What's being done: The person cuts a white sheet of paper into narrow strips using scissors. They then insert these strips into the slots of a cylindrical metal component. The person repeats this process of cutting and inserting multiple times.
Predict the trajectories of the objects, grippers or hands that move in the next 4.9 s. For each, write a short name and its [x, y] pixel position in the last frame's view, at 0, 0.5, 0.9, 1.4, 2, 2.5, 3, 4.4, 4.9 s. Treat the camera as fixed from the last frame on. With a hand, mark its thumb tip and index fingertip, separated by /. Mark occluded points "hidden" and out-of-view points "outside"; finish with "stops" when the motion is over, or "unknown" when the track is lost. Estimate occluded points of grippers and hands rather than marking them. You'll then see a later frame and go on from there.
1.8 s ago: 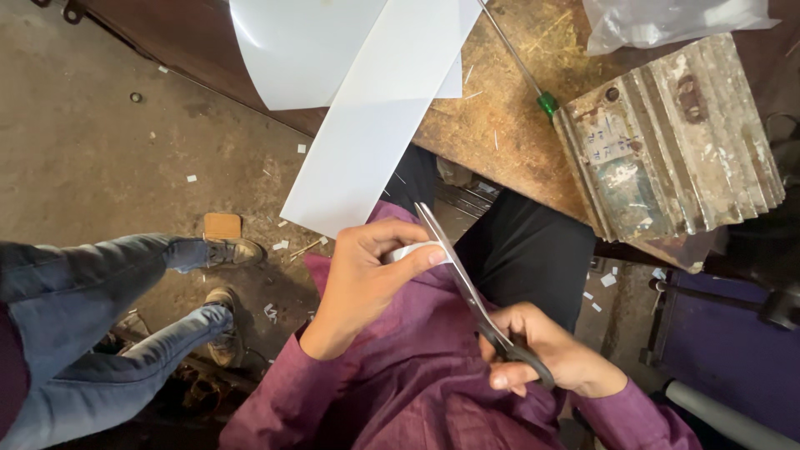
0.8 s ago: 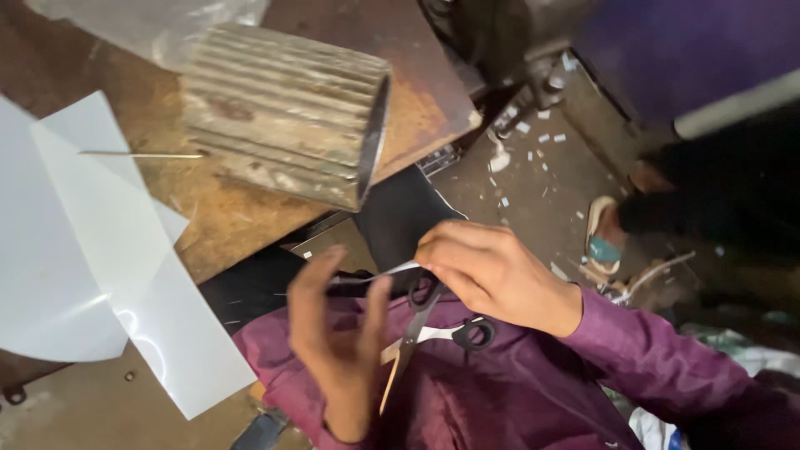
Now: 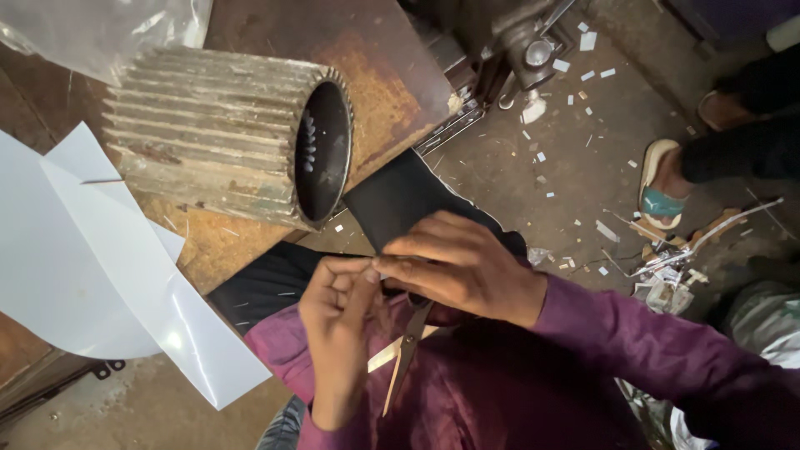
finned cylindrical metal motor housing: [231, 138] [246, 134] [248, 161] [248, 180] [254, 173] [254, 161] [267, 177] [195, 199] [303, 118]
narrow white paper strip: [378, 266] [364, 216] [354, 177] [349, 178] [346, 174] hidden hidden hidden hidden
left hand: [371, 269]/[371, 269] [269, 105]/[261, 67] [269, 170]/[253, 133] [254, 213]/[237, 179] [258, 203]/[244, 162] [263, 191]/[253, 155] [199, 211]/[194, 186] [220, 234]/[201, 177] [152, 163]/[190, 125]
right hand: [393, 284]/[378, 264] [340, 184]/[340, 170] [337, 182]/[344, 166] [341, 181]/[340, 157] [348, 179]/[346, 157] [349, 174]/[349, 158] [354, 170]/[355, 154] unknown

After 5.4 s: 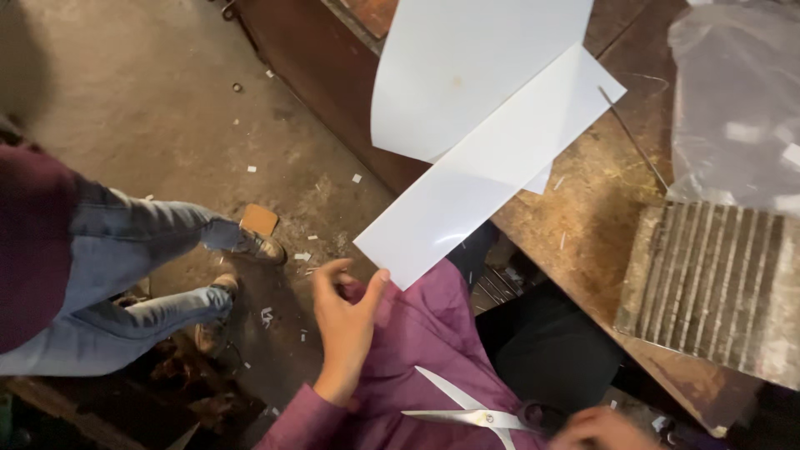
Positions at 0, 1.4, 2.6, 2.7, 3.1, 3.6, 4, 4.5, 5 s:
black-handled scissors: [488, 419] [408, 327] [470, 279] [495, 272] [523, 285] [487, 328] [483, 332] [482, 333] [476, 339]
long rectangular white paper sheet: [490, 166] [456, 179] stops
narrow white paper strip: hidden hidden [415, 304] [425, 314] [432, 261] [487, 242] [480, 246] [481, 249] [473, 273]
left hand: [391, 274]/[365, 265] [355, 291]/[369, 293] [389, 294]/[399, 290] [410, 300]/[414, 296] [441, 287]/[443, 293] [489, 280]/[490, 286] [481, 283]/[481, 289] [480, 285]/[479, 293] [476, 268]/[474, 275]
right hand: [563, 409]/[549, 399] [415, 388]/[426, 383] [423, 343]/[441, 309] [434, 331]/[455, 307] [476, 338]/[478, 327] [457, 402]/[457, 370] [446, 392]/[456, 368] [448, 395]/[459, 380] [448, 404]/[459, 392]

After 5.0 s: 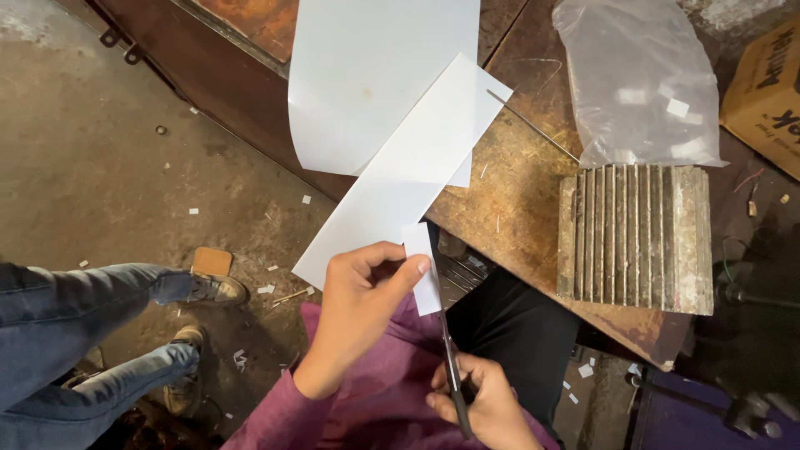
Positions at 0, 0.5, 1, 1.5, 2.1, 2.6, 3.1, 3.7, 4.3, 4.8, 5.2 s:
black-handled scissors: [445, 331] [445, 332] [441, 344] [485, 313] [550, 264] [525, 272] [462, 350] [458, 362] [516, 299] [497, 301] [517, 292]
narrow white paper strip: [421, 269] [425, 286] [421, 301] [418, 292] [422, 316] [427, 324] [420, 307] [413, 313] [435, 321] [447, 334] [429, 347]
left hand: [423, 264]/[423, 270] [426, 278]/[427, 283] [420, 276]/[423, 278] [434, 295]/[434, 289] [390, 330]/[391, 324] [421, 330]/[411, 305] [435, 307]/[426, 298] [435, 313]/[434, 303] [409, 309]/[402, 298] [434, 316]/[441, 307] [439, 331]/[436, 322]
right hand: [427, 401]/[437, 386] [423, 396]/[434, 388] [418, 405]/[430, 394] [439, 371]/[455, 347] [482, 323]/[497, 299] [459, 326]/[473, 305] [516, 424]/[457, 409] [464, 447]/[458, 428] [448, 341]/[468, 323] [456, 348]/[470, 327] [477, 357]/[468, 329]

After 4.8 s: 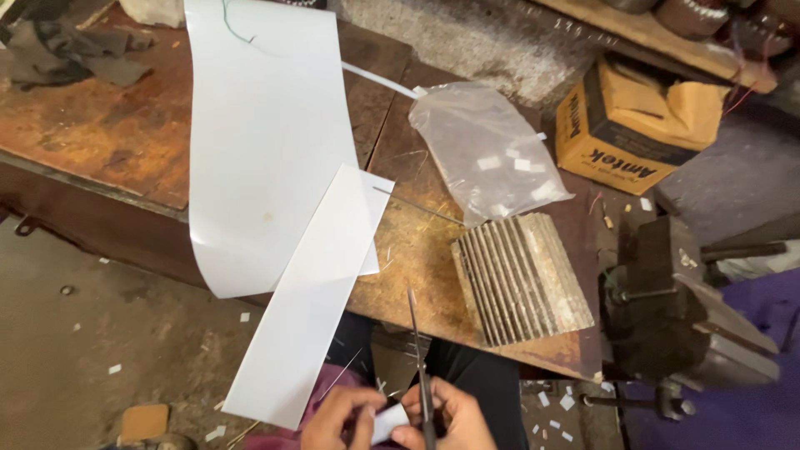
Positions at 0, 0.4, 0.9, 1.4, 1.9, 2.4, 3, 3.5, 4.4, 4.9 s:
black-handled scissors: [422, 373] [433, 358] [391, 428] [395, 438] [402, 445] outside outside stops
finned cylindrical metal motor housing: [522, 280] [522, 280] [522, 280] [522, 280] [522, 280] [522, 280] [522, 280] [522, 280] [522, 280] [504, 290]
narrow white paper strip: [386, 423] [369, 443] [345, 398] [339, 410] [338, 416] [294, 402] [419, 397] [437, 404] hidden hidden
left hand: [371, 409]/[375, 397] [377, 423]/[372, 415] [354, 397]/[344, 383] [359, 408]/[358, 396] [359, 413]/[357, 404] [308, 403]/[304, 391] [404, 404]/[394, 386] [398, 402]/[398, 391] [478, 350]/[484, 309] [478, 295]/[459, 245]
right hand: [397, 435]/[406, 408] [412, 436]/[403, 411] outside outside outside outside/[433, 448] [470, 403]/[467, 397] [481, 408]/[480, 407] [500, 346]/[512, 343] [503, 345]/[514, 336]

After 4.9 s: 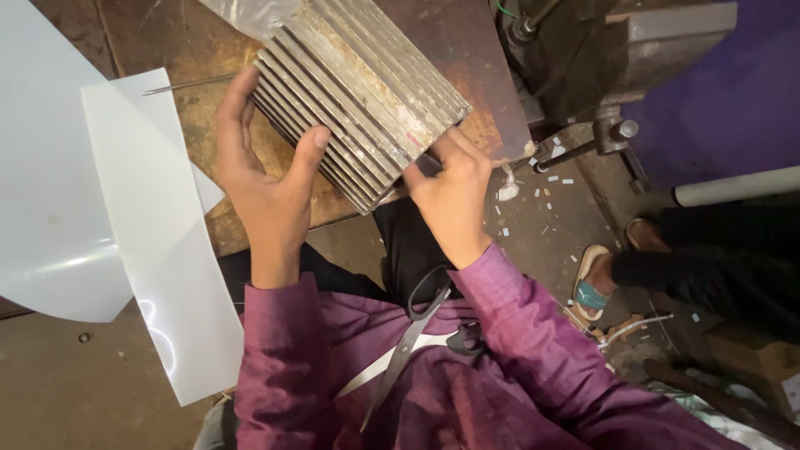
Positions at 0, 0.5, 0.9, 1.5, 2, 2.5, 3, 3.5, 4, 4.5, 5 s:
black-handled scissors: [402, 349] [402, 349] [402, 349] [402, 349] [402, 349] [397, 337] [321, 374] [276, 396] [281, 390] [275, 386] [271, 388]
long rectangular white paper sheet: [160, 238] [160, 238] [160, 238] [160, 238] [160, 238] [160, 238] [157, 287] [179, 279] [179, 278] [187, 281] [197, 270]
left hand: [327, 131]/[253, 81] [326, 128]/[256, 84] [229, 58]/[245, 24] [262, 45]/[299, 46] [249, 54]/[281, 45] [191, 388]/[183, 394] [210, 407]/[223, 397] [227, 413]/[241, 397] [225, 414]/[240, 399] [196, 425]/[217, 405] [186, 428]/[204, 411]
right hand: [412, 162]/[417, 143] [411, 164]/[423, 153] [412, 160]/[425, 150] [418, 160]/[424, 150] [413, 169]/[422, 158] [465, 335]/[408, 296] [367, 393]/[380, 375] [327, 421]/[335, 395] [334, 411]/[338, 391] [331, 406]/[333, 387] [323, 409]/[329, 386]

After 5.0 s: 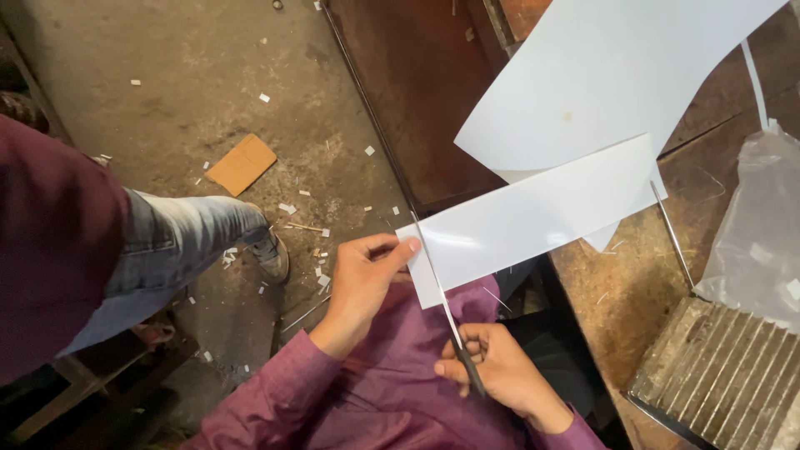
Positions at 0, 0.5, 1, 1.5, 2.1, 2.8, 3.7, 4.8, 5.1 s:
black-handled scissors: [449, 312] [587, 279] [538, 337] [502, 338] [496, 340] [493, 341] [641, 340] [643, 348] [583, 387]
long rectangular white paper sheet: [538, 217] [542, 193] stops
narrow white paper strip: hidden [484, 333] [526, 271] [524, 240] [528, 251] [517, 292] [517, 336] [535, 331] [537, 316]
left hand: [413, 244]/[418, 250] [494, 323]/[487, 287] [519, 297]/[517, 299] [517, 283]/[513, 287] [522, 289]/[520, 288] [525, 275]/[521, 274] [524, 342]/[524, 334] [548, 337]/[548, 328] [553, 324]/[548, 313]
right hand: [439, 371]/[448, 364] [508, 323]/[521, 299] [488, 389]/[481, 359] [450, 394]/[460, 366] [452, 385]/[461, 374] [447, 389]/[460, 375] [539, 359]/[563, 337] [596, 403]/[551, 363] outside/[505, 416]

